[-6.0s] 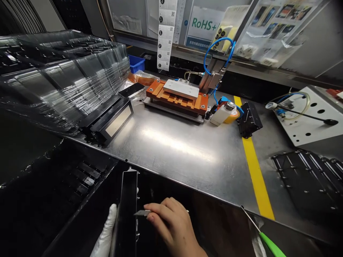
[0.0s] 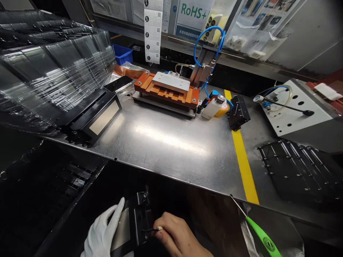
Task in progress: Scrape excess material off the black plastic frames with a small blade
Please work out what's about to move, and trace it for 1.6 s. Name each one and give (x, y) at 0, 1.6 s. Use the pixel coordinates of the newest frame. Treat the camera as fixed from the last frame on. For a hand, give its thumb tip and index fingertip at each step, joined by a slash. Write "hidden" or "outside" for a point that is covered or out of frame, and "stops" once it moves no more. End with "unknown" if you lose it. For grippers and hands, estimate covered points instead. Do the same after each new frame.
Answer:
black plastic frame with window: (130, 227) (120, 216)
left hand: (125, 232)/(119, 202) (109, 214)/(126, 192)
right hand: (156, 232)/(153, 240) (157, 211)/(144, 217)

